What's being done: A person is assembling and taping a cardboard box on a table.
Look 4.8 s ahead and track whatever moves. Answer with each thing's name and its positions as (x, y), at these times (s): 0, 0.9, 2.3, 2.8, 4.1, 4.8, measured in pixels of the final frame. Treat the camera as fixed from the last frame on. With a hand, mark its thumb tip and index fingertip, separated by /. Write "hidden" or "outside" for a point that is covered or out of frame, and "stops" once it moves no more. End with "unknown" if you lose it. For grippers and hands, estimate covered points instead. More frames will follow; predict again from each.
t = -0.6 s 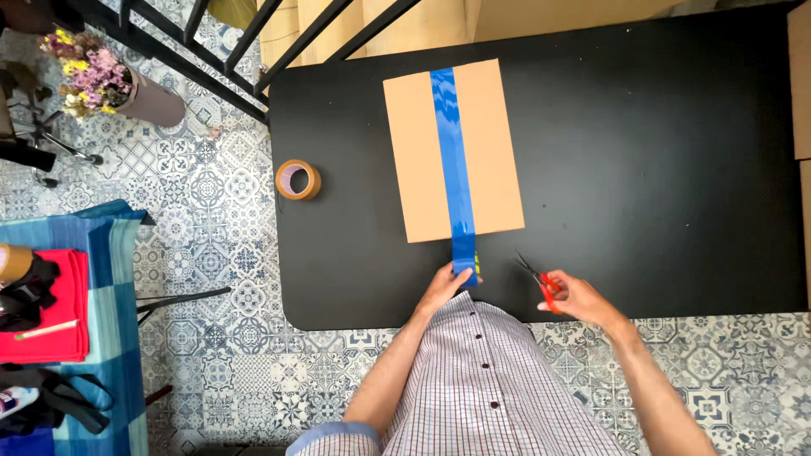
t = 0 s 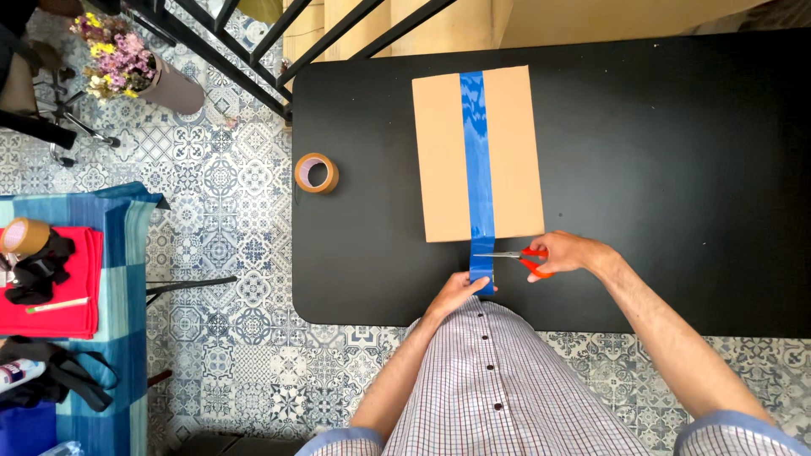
red-handled scissors: (526, 258) (524, 259) (522, 271) (532, 282) (541, 283) (541, 283)
blue tape roll: (482, 281) (476, 286) (462, 291) (377, 273) (370, 273) (370, 273)
left hand: (491, 278)/(492, 280) (486, 284)/(486, 288) (475, 300)/(471, 304) (396, 279)/(388, 279) (474, 248)/(467, 248) (486, 246)/(467, 244)
right hand: (530, 288)/(534, 261) (531, 285)/(535, 262) (524, 298)/(532, 280) (537, 304)/(548, 272) (490, 250)/(489, 250) (488, 250)/(490, 251)

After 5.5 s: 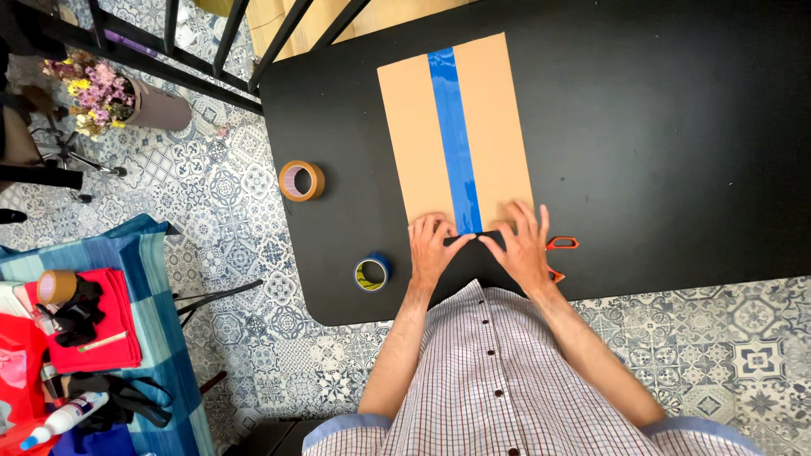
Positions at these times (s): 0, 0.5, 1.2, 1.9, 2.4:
left hand: (472, 236)/(450, 237) (473, 236)/(449, 231) (441, 202)/(434, 195) (428, 187)/(417, 159) (421, 192)/(396, 163)
right hand: (481, 234)/(498, 229) (476, 234)/(498, 229) (464, 219)/(462, 193) (435, 119)/(418, 95) (500, 39)/(486, 18)

